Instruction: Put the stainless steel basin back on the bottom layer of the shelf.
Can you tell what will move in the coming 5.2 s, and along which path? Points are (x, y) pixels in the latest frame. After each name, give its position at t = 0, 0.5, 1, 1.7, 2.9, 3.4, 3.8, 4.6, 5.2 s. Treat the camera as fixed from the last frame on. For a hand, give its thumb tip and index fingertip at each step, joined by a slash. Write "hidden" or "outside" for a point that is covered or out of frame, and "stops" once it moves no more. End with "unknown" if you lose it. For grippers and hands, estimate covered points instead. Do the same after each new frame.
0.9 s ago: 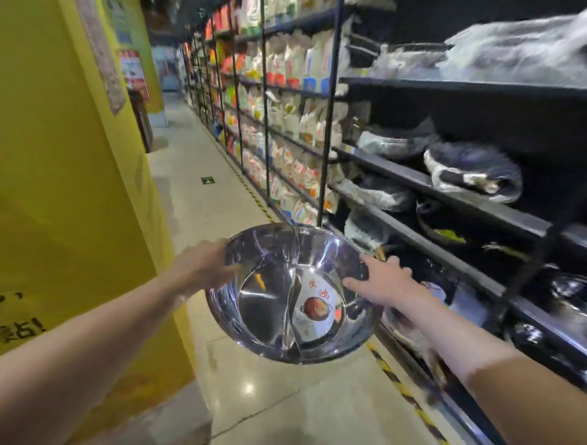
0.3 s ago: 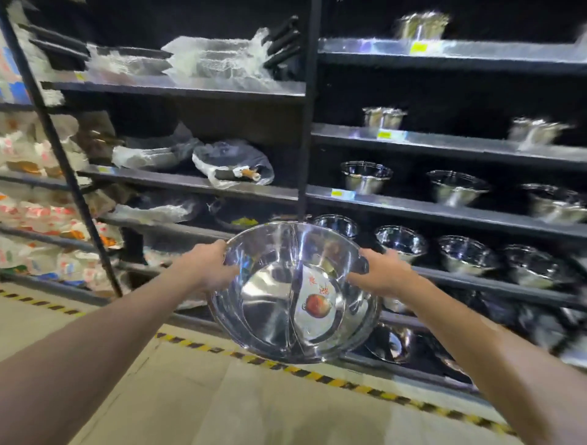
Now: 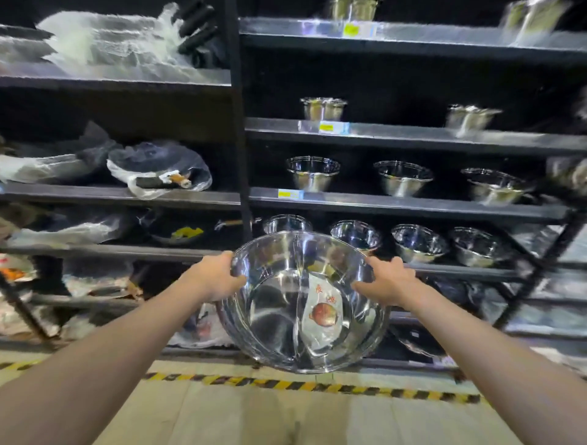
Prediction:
divided stainless steel basin with red-printed label: (302, 301) (299, 303) (305, 353) (298, 371) (294, 336) (286, 330) stops
left hand: (249, 278)/(238, 267) (267, 280)/(253, 271) (277, 341)/(265, 329) (276, 365)/(268, 356) (281, 356)/(280, 357) (284, 352)/(277, 344) (295, 370)/(294, 351) (296, 364)/(292, 346) (374, 352)/(369, 346)
right hand: (352, 283)/(365, 264) (333, 293)/(347, 279) (334, 348)/(347, 334) (321, 373)/(329, 360) (302, 362)/(312, 353) (298, 350)/(304, 340) (331, 361)/(339, 345) (346, 370)/(349, 353) (428, 357)/(427, 352)

